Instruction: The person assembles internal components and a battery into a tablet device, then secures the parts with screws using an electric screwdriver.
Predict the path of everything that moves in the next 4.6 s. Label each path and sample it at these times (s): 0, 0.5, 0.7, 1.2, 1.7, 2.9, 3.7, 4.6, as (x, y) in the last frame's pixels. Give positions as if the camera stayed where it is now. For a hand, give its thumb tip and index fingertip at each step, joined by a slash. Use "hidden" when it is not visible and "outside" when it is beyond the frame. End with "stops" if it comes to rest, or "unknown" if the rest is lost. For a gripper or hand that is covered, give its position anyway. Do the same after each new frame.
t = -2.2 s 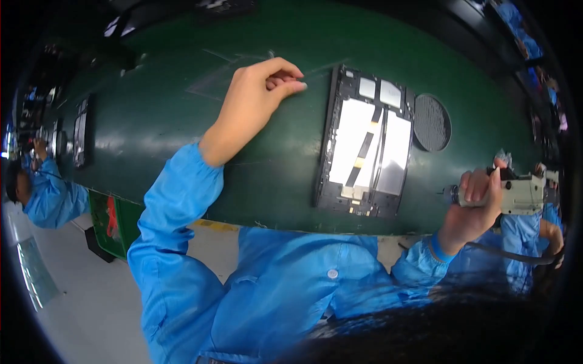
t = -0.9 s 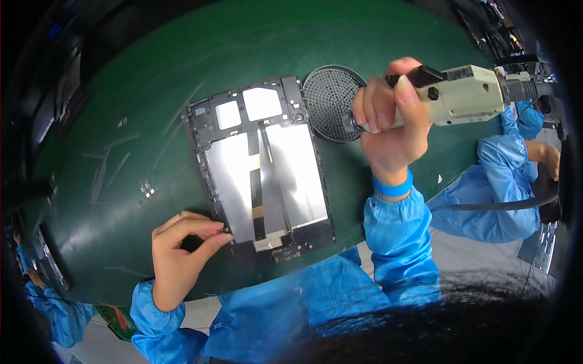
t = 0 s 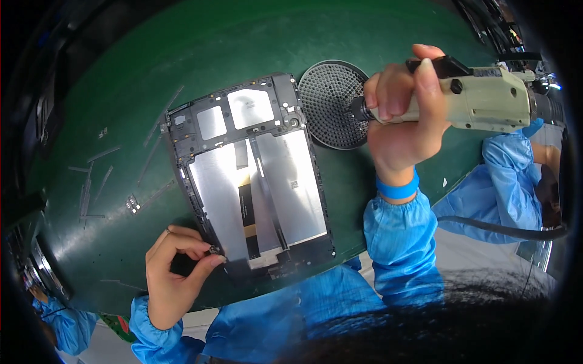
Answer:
cream electric screwdriver: (469, 100) (462, 96) (461, 95) (472, 110) (426, 315) (282, 361) (289, 324) (479, 111)
small black component: (216, 249) (218, 250) (218, 249) (222, 245) (257, 251) (251, 255) hidden hidden
left hand: (220, 259)/(204, 248) (223, 259)/(209, 247) (220, 259)/(207, 248) (224, 253)/(211, 243) (258, 260)/(246, 246) (253, 263)/(234, 245) (252, 254)/(234, 239) (245, 252)/(225, 233)
right hand: (429, 66)/(409, 37) (412, 66)/(394, 38) (412, 62)/(397, 38) (409, 83)/(402, 67) (457, 295)/(413, 294) (264, 333)/(217, 287) (220, 294)/(228, 257) (447, 81)/(438, 64)

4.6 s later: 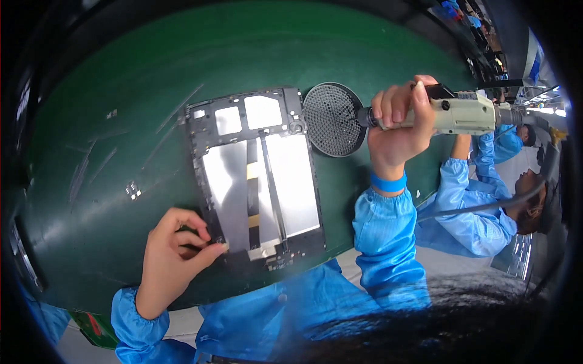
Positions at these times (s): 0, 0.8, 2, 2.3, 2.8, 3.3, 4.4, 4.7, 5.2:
open tablet chassis: (256, 177) (256, 177) (256, 177) (256, 177) (256, 177) (256, 177) (186, 27) (169, 18) (169, 30)
cream electric screwdriver: (453, 114) (408, 94) (221, 316) (227, 308) (220, 313) outside (459, 177) (460, 166) (449, 155)
left hand: (220, 250)/(201, 228) (215, 256)/(195, 233) (222, 235)/(210, 223) (223, 234)/(211, 222) (224, 233)/(212, 222) (225, 233)/(213, 221) (131, 73)/(138, 52) (132, 51)/(117, 46) (143, 179)/(133, 159)
right hand: (422, 88)/(415, 75) (379, 84)/(371, 72) (243, 297)/(205, 281) (243, 294)/(203, 278) (237, 284)/(220, 269) (228, 284)/(234, 256) (418, 164)/(421, 156) (422, 154)/(424, 146) (412, 149)/(419, 139)

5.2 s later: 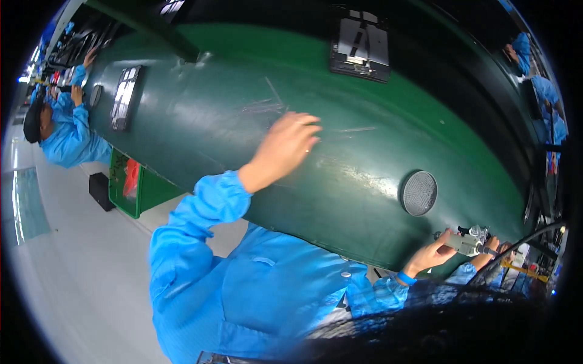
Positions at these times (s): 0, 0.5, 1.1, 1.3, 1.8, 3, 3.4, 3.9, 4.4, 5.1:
cream electric screwdriver: (463, 244) (461, 244) (455, 221) stops
bunch of thin film strips: (262, 107) (264, 119) (266, 134) (271, 138) (249, 115) (263, 130) (253, 140) (273, 209) (295, 220) (209, 214)
left hand: (316, 143)/(318, 129) (280, 115)/(286, 92) (263, 134)/(271, 121) (263, 134)/(263, 128) (250, 113)/(256, 105) (276, 127)/(272, 130) (258, 123)/(268, 131) (278, 202)/(294, 203) (304, 217)/(314, 221) (205, 208)/(209, 206)
right hand: (449, 234)/(456, 233) (448, 237)/(457, 235) (423, 245)/(430, 242) (345, 201)/(353, 190) (289, 191)/(287, 178) (359, 143)/(357, 131) (362, 164)/(362, 160) (339, 254)/(341, 235) (336, 256)/(336, 251) (219, 212)/(210, 187)

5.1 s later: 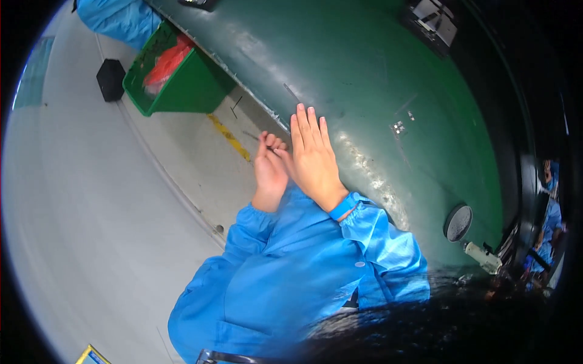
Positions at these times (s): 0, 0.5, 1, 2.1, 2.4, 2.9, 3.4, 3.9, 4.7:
bunch of thin film strips: (262, 143) (273, 152) (292, 159) (166, 55) hidden hidden hidden hidden hidden
small bunch of thin film strips: (389, 67) (389, 67) (389, 67) (389, 67) (389, 67) (389, 67) (405, 64) (389, 90) (404, 94)
left hand: (258, 135)/(265, 135) (273, 148)/(283, 150) (297, 156)/(303, 164) (144, 66)/(156, 48) (145, 78)/(157, 69) (383, 72)/(391, 68) (401, 69)/(400, 69) (389, 90)/(380, 104) (397, 100)/(393, 114)
right hand: (287, 146)/(297, 113) (319, 179)/(313, 166) (330, 195)/(322, 185) (422, 160)/(422, 155) (425, 204)/(426, 199) (422, 158)/(424, 155) (409, 175)/(414, 170) (389, 171)/(395, 165) (404, 176)/(409, 172)

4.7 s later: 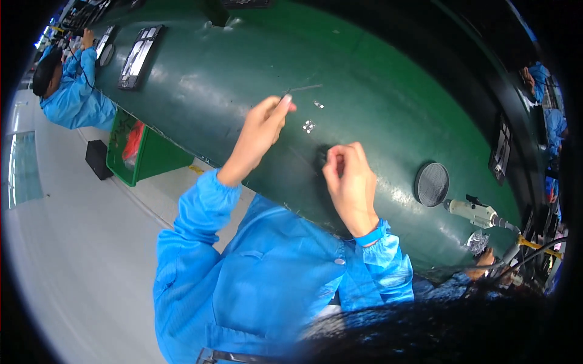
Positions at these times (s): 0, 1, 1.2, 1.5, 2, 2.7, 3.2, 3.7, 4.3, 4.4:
small bunch of thin film strips: (290, 92) (244, 125) (235, 132) (140, 162) hidden hidden hidden hidden hidden hidden
clear plastic bag of screws with white label: hidden hidden hidden hidden hidden hidden hidden (52, 47) (374, 173) (382, 175)
left hand: (286, 100)/(293, 113) (269, 104)/(282, 107) (230, 115)/(251, 120) (130, 167)/(137, 158) (119, 156)/(121, 155) unknown
right hand: (330, 163)/(332, 158) (313, 112)/(315, 113) (261, 138)/(263, 136) (254, 189)/(255, 187) (202, 132)/(205, 129) (196, 36)/(200, 37) (241, 98)/(244, 101) (312, 198)/(309, 200) (380, 182)/(375, 190) (388, 192)/(380, 195)

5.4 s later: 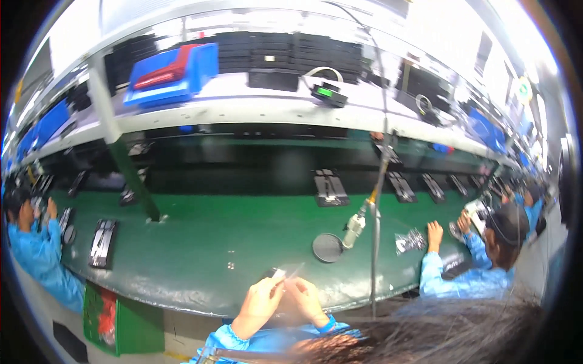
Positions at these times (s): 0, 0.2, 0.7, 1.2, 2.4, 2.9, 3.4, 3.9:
clear plastic bag of screws with white label: (284, 276) (287, 279) (285, 279) (288, 278) (319, 271) (329, 265) stops
left hand: (285, 288)/(283, 282) (285, 284)/(282, 280) (285, 283)/(280, 285) (274, 271)/(273, 271) (314, 263)/(326, 272) (325, 254)/(336, 261) stops
right hand: (289, 284)/(286, 288) (289, 278)/(283, 282) (285, 281)/(283, 288) (295, 282)/(304, 271) (338, 269)/(344, 257) (334, 270)/(341, 259) stops

